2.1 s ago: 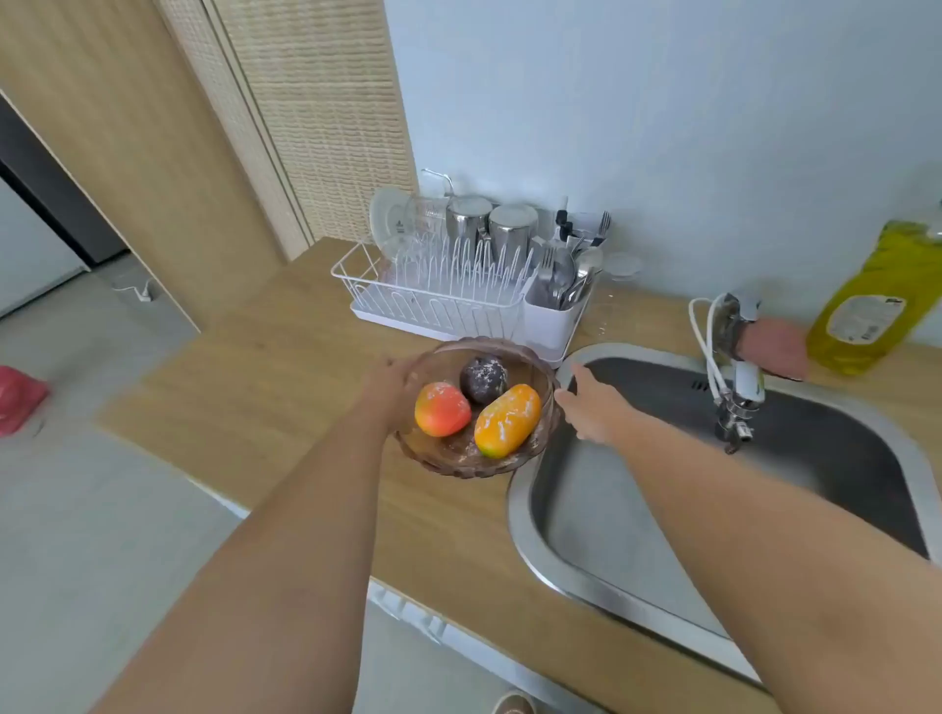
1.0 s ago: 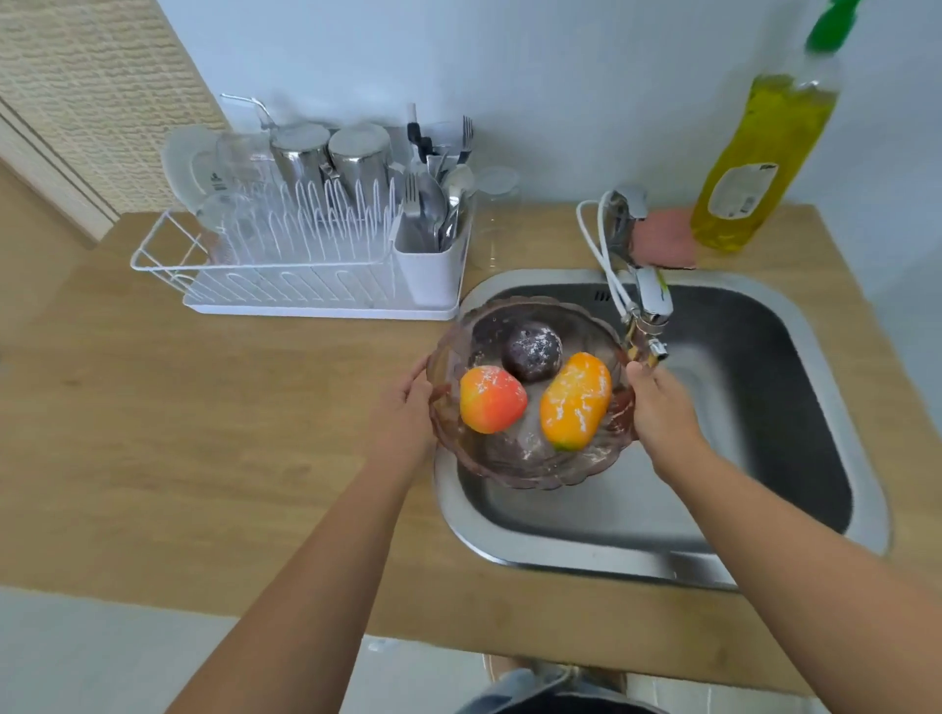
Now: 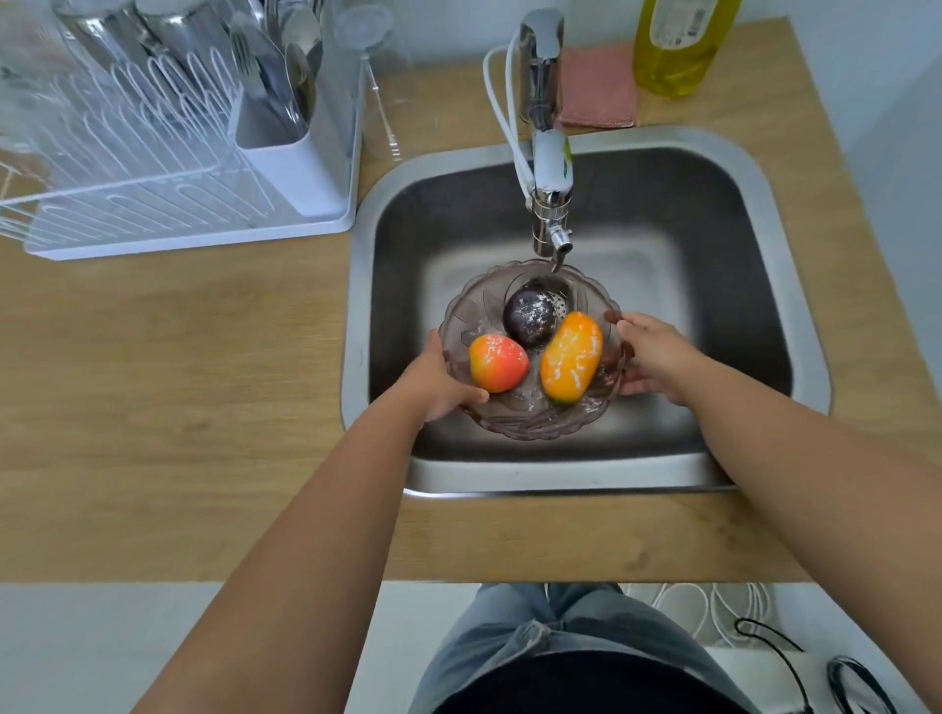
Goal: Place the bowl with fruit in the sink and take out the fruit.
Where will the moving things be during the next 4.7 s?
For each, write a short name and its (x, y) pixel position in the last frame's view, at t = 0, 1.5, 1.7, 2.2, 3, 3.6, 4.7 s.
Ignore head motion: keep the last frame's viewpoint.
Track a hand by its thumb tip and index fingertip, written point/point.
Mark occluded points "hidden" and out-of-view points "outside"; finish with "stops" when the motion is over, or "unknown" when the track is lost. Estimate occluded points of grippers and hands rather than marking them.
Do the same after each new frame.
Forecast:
scalloped tinted glass bowl: (534, 350) (530, 358) (530, 358) (530, 358) (530, 358) (514, 355) (513, 331)
red-yellow apple: (497, 362) (486, 320) (531, 253) (626, 236) (639, 248) stops
orange mango: (571, 356) (600, 296) (636, 272) (634, 298) (630, 305) (645, 305) (645, 305)
dark purple round fruit: (534, 315) (525, 317) (525, 317) hidden hidden (515, 310) (648, 362)
left hand: (498, 403)/(451, 331) (501, 356)/(476, 290) (546, 288)/(518, 226) (620, 268)/(616, 205) (632, 258)/(619, 210) (454, 301)/(445, 283) (423, 307)/(426, 287)
right hand: (622, 324)/(603, 321) (606, 334)/(617, 274) (617, 306)/(664, 263) (623, 331)/(663, 291) (622, 338)/(659, 295) (503, 341)/(526, 277) (634, 400)/(653, 334)

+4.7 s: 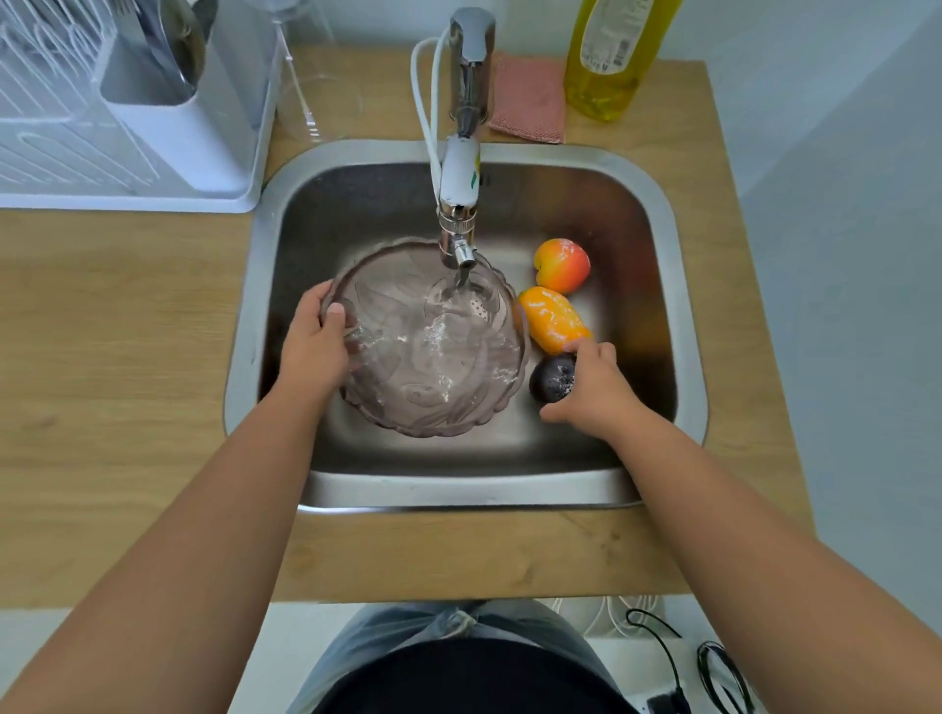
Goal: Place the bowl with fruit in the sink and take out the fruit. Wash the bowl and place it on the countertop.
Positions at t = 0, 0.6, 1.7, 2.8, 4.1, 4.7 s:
scalloped tinted glass bowl: (427, 337) (407, 313) (408, 290) (428, 311) (457, 327) (455, 315)
dark purple round fruit: (555, 378) (544, 401) (528, 400) stops
left hand: (333, 304)/(338, 282) (309, 334)/(317, 301) (292, 297)/(300, 263) (316, 301)/(311, 258) (336, 319)/(341, 282) (332, 305)/(337, 269)
right hand: (541, 414)/(564, 350) (533, 432)/(540, 350) (462, 77)/(479, 78) (511, 82)/(508, 46) (395, 357)/(378, 298) (372, 369)/(348, 315)

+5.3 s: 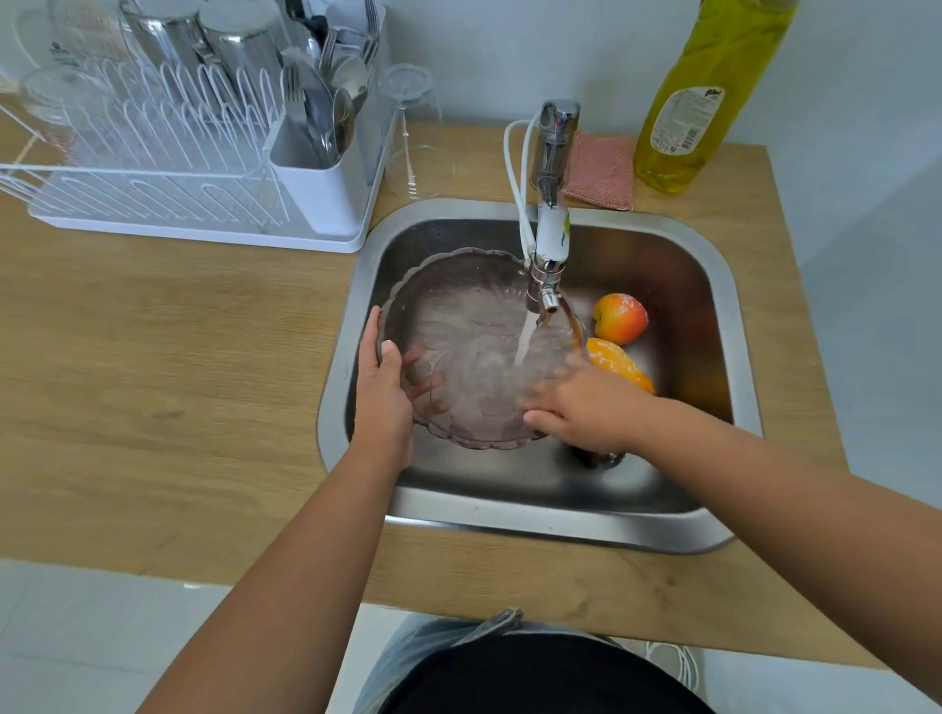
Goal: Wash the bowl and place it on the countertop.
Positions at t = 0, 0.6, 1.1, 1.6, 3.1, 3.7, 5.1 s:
scalloped tinted glass bowl: (480, 349) (465, 345) (471, 358) (481, 359) (433, 323) (461, 327) (418, 320)
left hand: (384, 338)/(382, 305) (377, 327)/(378, 290) (391, 336)/(390, 298) (381, 346)/(382, 312) (352, 332)/(332, 290) (367, 348)/(355, 314) (351, 339)/(320, 288)
right hand: (522, 413)/(516, 408) (477, 426)/(459, 407) (481, 342)/(496, 294) (405, 384)/(396, 337) (489, 396)/(485, 354) (459, 411)/(452, 385) (490, 398)/(490, 359)

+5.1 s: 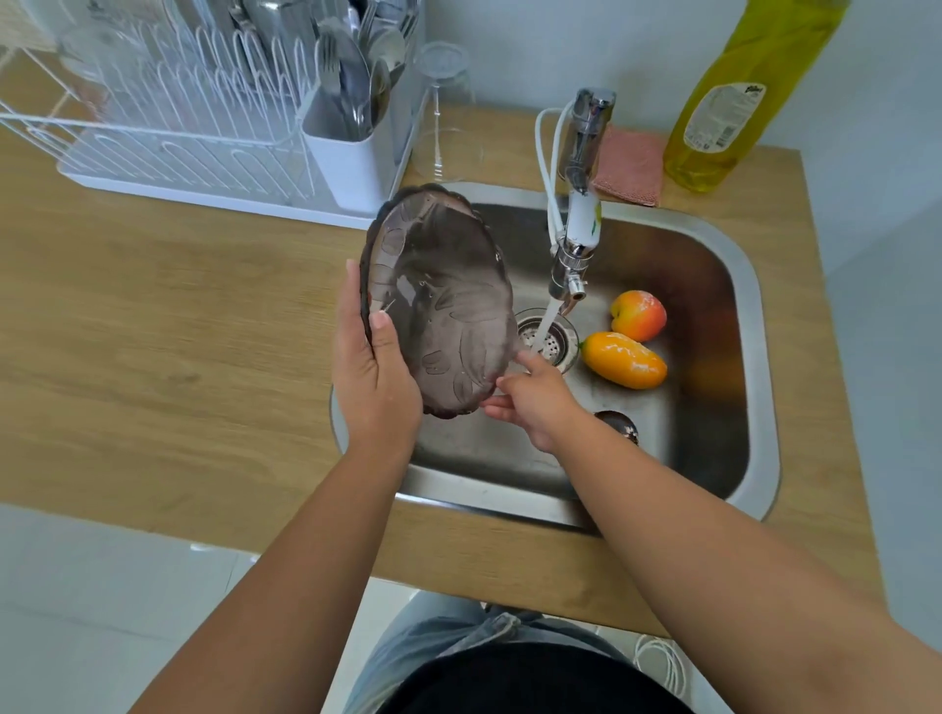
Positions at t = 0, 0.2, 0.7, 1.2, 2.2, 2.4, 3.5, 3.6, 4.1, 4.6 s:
scalloped tinted glass bowl: (439, 300) (445, 295) (457, 293) (465, 296) (366, 308) (366, 308) (513, 343) (513, 343) (463, 312) (450, 289)
left hand: (374, 312)/(347, 260) (387, 310)/(367, 249) (426, 326)/(427, 264) (451, 351)/(461, 295) (247, 319)/(228, 273) (241, 326)/(223, 277) (415, 325)/(414, 279) (416, 324)/(413, 280) (364, 309)/(356, 257) (359, 274)/(369, 236)
right hand: (503, 386)/(505, 347) (483, 390)/(498, 344) (461, 395)/(479, 350) (467, 403)/(483, 359) (448, 381)/(472, 331) (454, 379)/(471, 331) (509, 360)/(528, 320) (511, 355)/(530, 316) (533, 377)/(550, 335) (491, 381)/(503, 339)

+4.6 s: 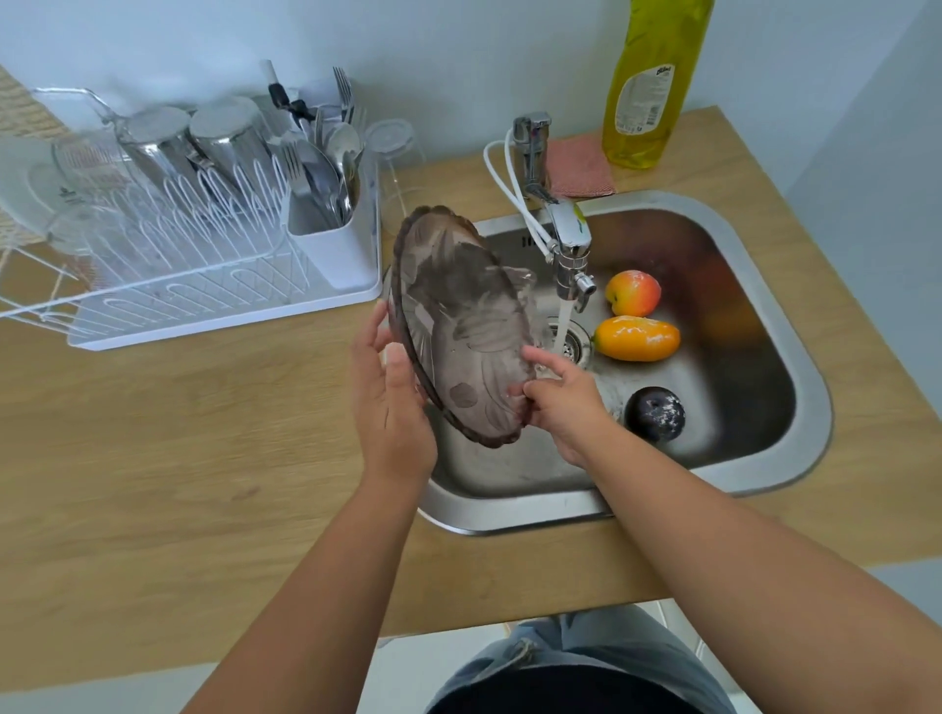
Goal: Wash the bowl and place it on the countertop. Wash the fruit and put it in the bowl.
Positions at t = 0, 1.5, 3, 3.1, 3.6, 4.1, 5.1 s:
scalloped tinted glass bowl: (462, 325) (472, 305) (313, 379) (310, 382) (296, 388) stops
dark purple round fruit: (653, 414) (653, 414) (653, 414) (653, 414) (653, 414) (634, 406) (563, 354)
left hand: (393, 336)/(386, 301) (506, 344)/(489, 271) (211, 432)/(182, 417) (211, 423)/(172, 399) (581, 393)/(589, 373) (615, 389)/(633, 403) (545, 338)/(555, 321)
right hand: (528, 396)/(524, 355) (509, 409)/(504, 374) (395, 380)/(407, 333) (422, 376)/(428, 336) (682, 368)/(667, 361) (663, 368)/(647, 388) (565, 315)/(548, 321)

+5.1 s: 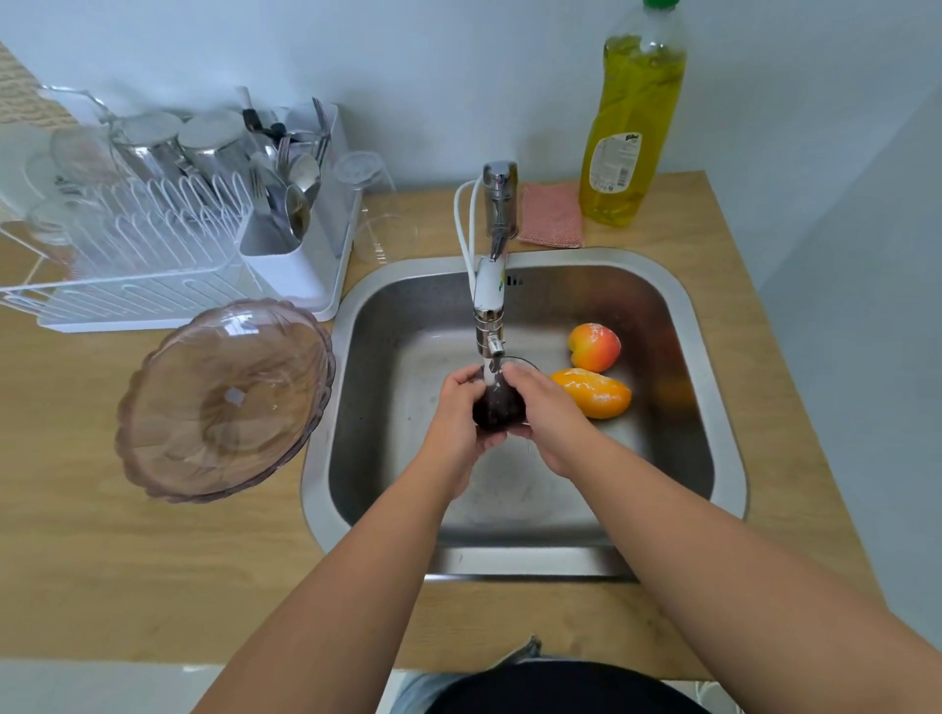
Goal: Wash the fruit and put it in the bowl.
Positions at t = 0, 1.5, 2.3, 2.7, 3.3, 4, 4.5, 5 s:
left hand: (480, 386)/(491, 371) (476, 376)/(480, 364) (481, 377)/(486, 375) (443, 368)/(491, 375) (470, 369)/(494, 370) (526, 409)/(515, 363) (493, 372)/(512, 355) (519, 385)/(500, 367)
right hand: (502, 366)/(491, 367) (488, 378)/(490, 355) (531, 349)/(496, 355) (489, 386)/(497, 342) (499, 377)/(497, 347) (503, 382)/(490, 382) (501, 382)/(495, 367) (528, 359)/(502, 365)

